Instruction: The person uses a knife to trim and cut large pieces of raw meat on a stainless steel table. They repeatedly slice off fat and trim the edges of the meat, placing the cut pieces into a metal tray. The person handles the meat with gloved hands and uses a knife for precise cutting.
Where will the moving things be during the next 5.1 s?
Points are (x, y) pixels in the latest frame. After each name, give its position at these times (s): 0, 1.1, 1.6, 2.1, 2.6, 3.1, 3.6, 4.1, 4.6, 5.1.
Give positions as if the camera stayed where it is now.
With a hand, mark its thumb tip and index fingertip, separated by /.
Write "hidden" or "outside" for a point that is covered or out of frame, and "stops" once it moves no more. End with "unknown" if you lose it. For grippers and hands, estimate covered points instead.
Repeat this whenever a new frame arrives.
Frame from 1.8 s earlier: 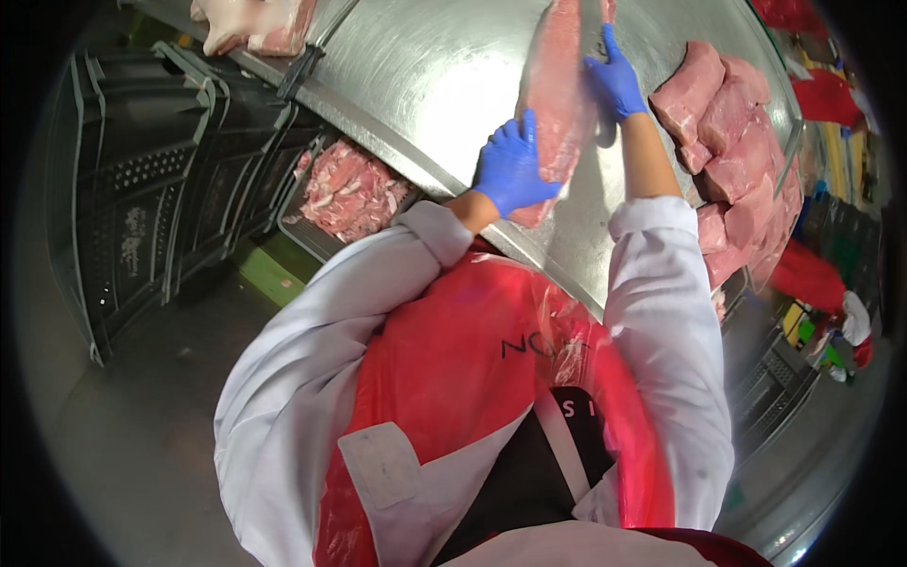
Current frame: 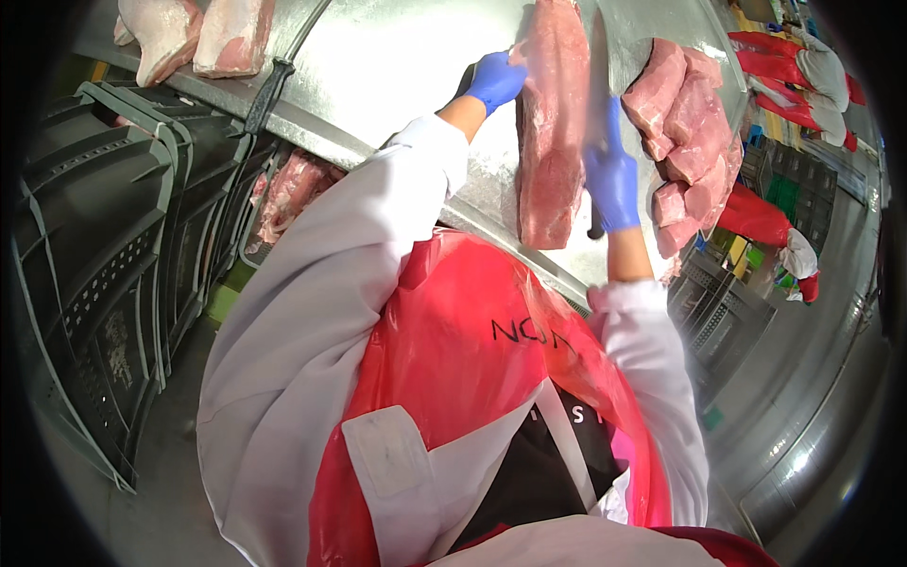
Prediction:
black-handled butcher knife: (599, 113) (531, 103) (551, 182) (550, 211) (526, 169) (510, 159) (458, 197) (481, 220) (397, 175) (665, 190)
black-handled honing steel: (293, 51) (293, 51) (293, 51) (293, 51) (293, 51) (293, 51) (358, 148) (376, 215) (427, 256) (588, 272)
thin strip of red meat: (520, 64) (507, 109) (496, 109) (514, 134) (449, 114) hidden hidden hidden hidden hidden
left hand: (533, 63)/(524, 74) (497, 65)/(489, 68) (467, 70)/(460, 73) (501, 110)/(496, 104) (415, 99)/(412, 95) (279, 186)/(260, 176) (349, 205)/(337, 203) (378, 257)/(361, 255) (402, 284)/(411, 281) (487, 309)/(485, 301)
right hand: (589, 149)/(615, 101) (535, 161)/(545, 116) (551, 215)/(554, 175) (561, 256)/(560, 219) (541, 197)/(534, 167) (531, 197)/(533, 157) (490, 220)/(459, 170) (498, 222)/(458, 184) (423, 216)/(402, 166) (649, 246)/(652, 222)

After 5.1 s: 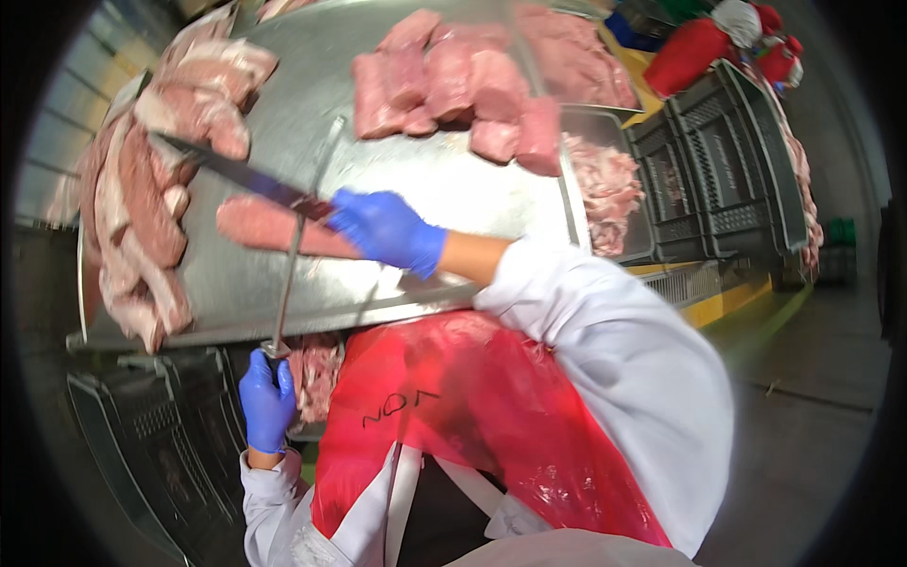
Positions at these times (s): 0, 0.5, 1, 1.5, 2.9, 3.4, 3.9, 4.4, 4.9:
long pork loin: (300, 230) (300, 230) (300, 230) (288, 215) (324, 217) (331, 227) (325, 230) (324, 228) (312, 221)
black-handled butcher knife: (281, 193) (368, 226) (370, 181) (356, 208) (404, 171) (417, 227) (403, 212) (414, 291) (466, 198)
black-handled honing steel: (288, 291) (364, 257) (212, 269) (193, 251) stops
left hand: (282, 362)/(277, 358) (327, 321)/(319, 317) (221, 301)/(210, 302) (292, 207)/(292, 212) (300, 265)/(294, 214) (298, 274)/(299, 221) (300, 270)/(302, 218) (296, 265)/(298, 215) (375, 208)/(373, 200)
right hand: (359, 216)/(345, 201) (396, 243)/(395, 256) (368, 197)/(373, 200) (349, 218)/(347, 223) (402, 178)/(412, 148) (413, 224)/(419, 190) (402, 221)/(412, 187) (430, 307)/(429, 268) (466, 213)/(475, 176)

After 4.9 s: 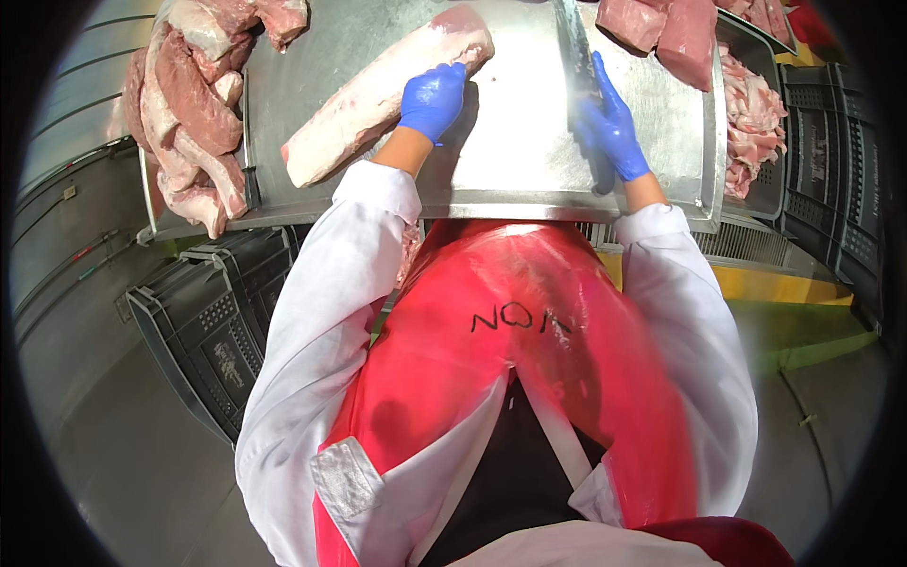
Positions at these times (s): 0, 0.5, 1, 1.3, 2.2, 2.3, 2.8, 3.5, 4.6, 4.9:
black-handled butcher knife: (582, 85) (511, 49) (453, 54) (461, 57) (471, 48) (455, 50) (397, 48) (399, 132) (319, 177) (316, 205)
wide strip of white pork fat: hidden hidden hidden hidden hidden hidden (386, 35) (334, 92) (296, 68) outside
left hand: (462, 81)/(459, 72) (442, 68)/(436, 67) (427, 53)/(426, 52) (403, 39)/(404, 43) (379, 109)/(375, 76) (380, 103)/(376, 77) (416, 40)/(393, 37) (352, 18)/(328, 28) outside unknown
right hand: (581, 103)/(596, 59) (508, 66)/(506, 26) (478, 76)/(462, 51) (469, 67)/(447, 44) (466, 52)/(465, 17) (449, 55)/(444, 19) (440, 103)/(431, 79) (417, 146)/(410, 131) (317, 185)/(314, 173) (346, 213)/(314, 182)

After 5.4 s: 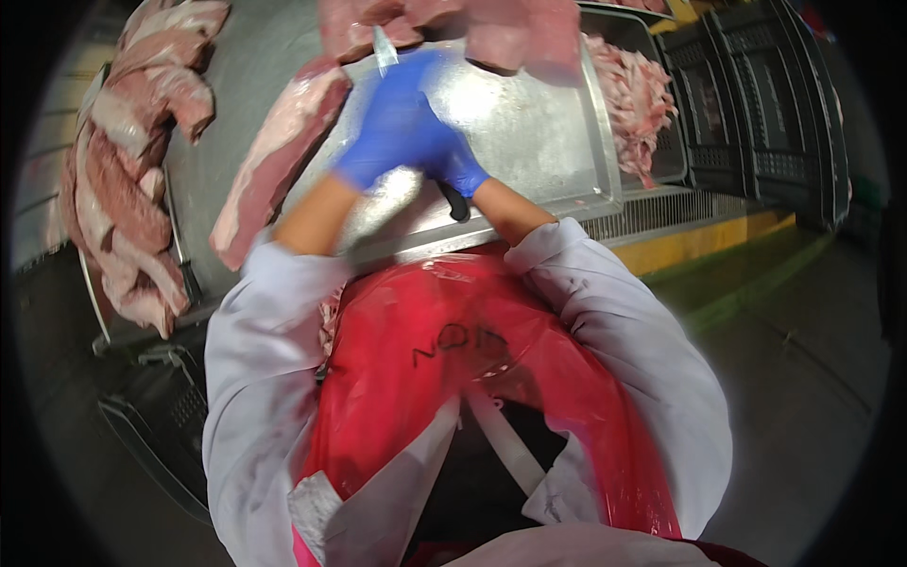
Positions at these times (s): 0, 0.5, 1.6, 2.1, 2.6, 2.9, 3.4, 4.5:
long pork loin: (281, 156) (273, 149) (278, 170) (286, 174) (287, 170) (282, 182) (274, 177) (289, 167)
black-handled butcher knife: (397, 82) (359, 80) (345, 112) (357, 132) (366, 177) (450, 173) (345, 111) (307, 122)
left hand: (461, 129)/(458, 86) (271, 187)/(244, 146) (282, 199)/(256, 156) (289, 203)/(264, 156) (289, 198)/(264, 155) (324, 152)/(305, 119) (302, 119)/(303, 113) (279, 104)/(284, 93)
right hand: (413, 146)/(418, 100) (367, 87)/(361, 49) (347, 122)/(350, 80) (352, 130)/(353, 91) (367, 189)/(367, 143) (446, 192)/(456, 145) (350, 118)/(342, 80) (350, 140)/(319, 120)

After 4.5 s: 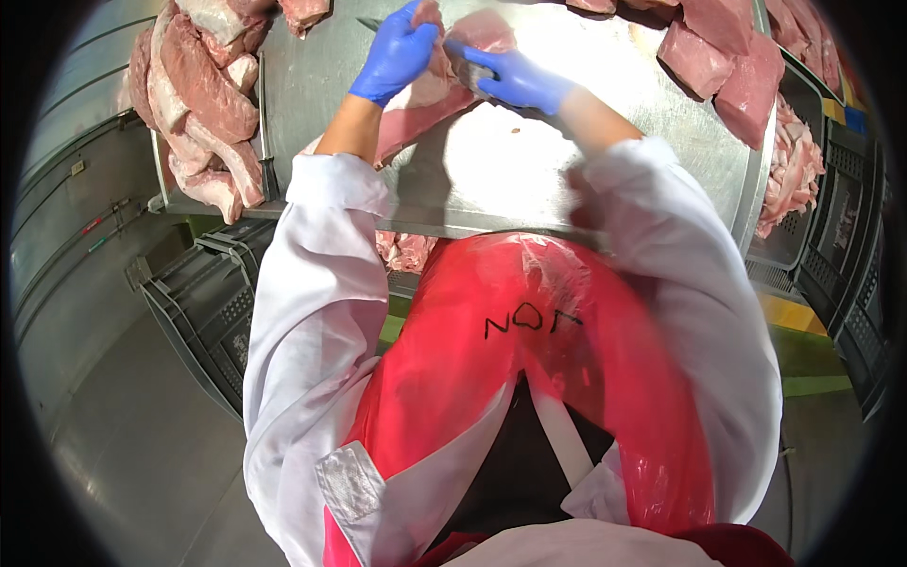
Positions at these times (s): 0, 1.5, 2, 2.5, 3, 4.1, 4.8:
long pork loin: (418, 99) (392, 110) (411, 95) (395, 104) (386, 119) (398, 108) (398, 108)
black-handled butcher knife: (453, 57) (482, 56) (466, 112) (432, 105) (413, 141) (385, 167) (346, 182)
ragged strip of pink meat and fat: (428, 28) (409, 76) (434, 64) (406, 79) (374, 98) (331, 129) (331, 96)
left hand: (422, 27)/(430, 14) (380, 95)/(370, 71) (420, 70)/(422, 63) (404, 54)/(406, 47) (382, 44)/(381, 43) (350, 26)/(342, 20) outside
right hand: (501, 94)/(469, 58) (480, 60)/(477, 17) (467, 112)/(447, 82) (436, 118)/(424, 81) (415, 143)/(406, 104) (376, 175)/(380, 145) (336, 187)/(345, 175)

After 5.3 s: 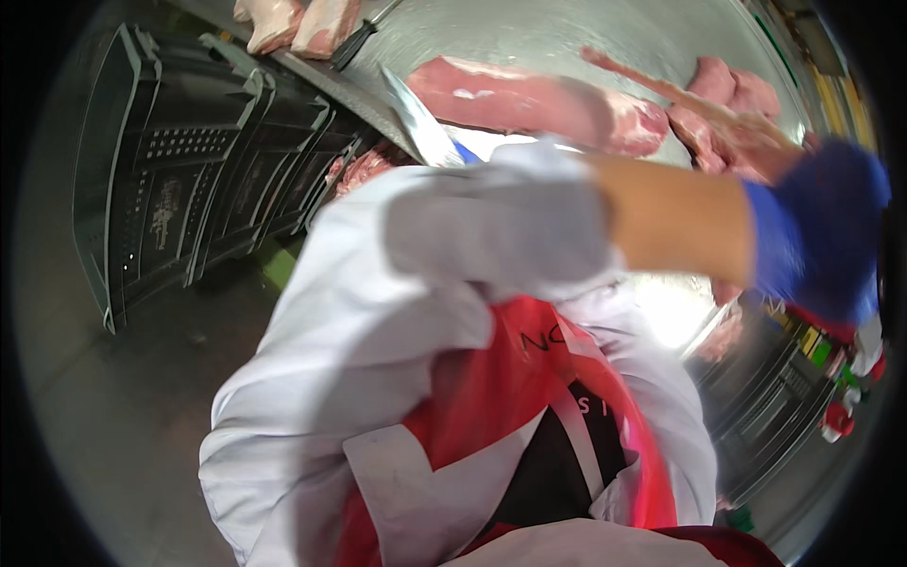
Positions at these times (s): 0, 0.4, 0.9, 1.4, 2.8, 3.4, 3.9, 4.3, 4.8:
black-handled butcher knife: (429, 139) (658, 315) (640, 249) (631, 211) (660, 301) (717, 398) (658, 205) (652, 122) (625, 184)
ragged strip of pink meat and fat: (701, 111) (574, 161) (558, 164) (547, 186) (770, 396) hidden hidden hidden hidden
small pink meat scrap: hidden hidden hidden (638, 179) hidden (669, 262) (422, 160) hidden hidden
left hand: (748, 165)/(747, 142) (534, 191)/(543, 160) (604, 195)/(605, 186) (598, 233)/(598, 229) (821, 384)/(823, 385) (672, 267)/(682, 263) (415, 160)/(411, 149) (388, 136)/(378, 105) (469, 82)/(455, 61)
right hand: (464, 202)/(453, 164) (650, 337)/(660, 310) (644, 274)/(650, 252) (634, 232)/(640, 209) (659, 323)/(645, 314) (707, 409)/(705, 390) (650, 219)/(659, 201) (644, 140)/(658, 109) (625, 186)/(640, 154)

